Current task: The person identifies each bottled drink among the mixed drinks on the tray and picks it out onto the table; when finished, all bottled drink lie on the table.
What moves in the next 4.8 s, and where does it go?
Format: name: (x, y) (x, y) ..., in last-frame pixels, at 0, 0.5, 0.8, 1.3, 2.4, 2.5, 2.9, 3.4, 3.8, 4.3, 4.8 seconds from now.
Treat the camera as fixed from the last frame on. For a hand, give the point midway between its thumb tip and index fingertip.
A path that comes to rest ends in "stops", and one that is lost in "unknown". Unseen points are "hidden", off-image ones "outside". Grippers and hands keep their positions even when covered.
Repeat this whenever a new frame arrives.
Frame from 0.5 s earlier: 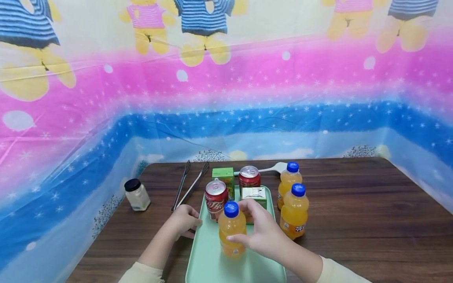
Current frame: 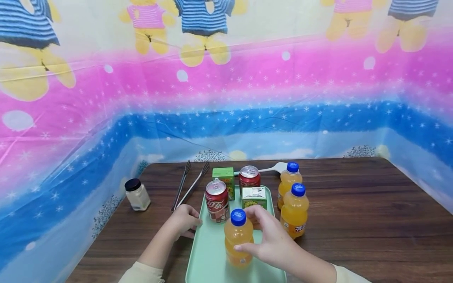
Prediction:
orange drink bottle with blue cap: (239, 239) (245, 243) (246, 244) (254, 242) (283, 239) (286, 239) (294, 237) (299, 237) (304, 240) (307, 244) hidden
right hand: (232, 223) (238, 227) (238, 227) (247, 226) (276, 224) (279, 224) (287, 221) (292, 220) (296, 223) (298, 227) unknown

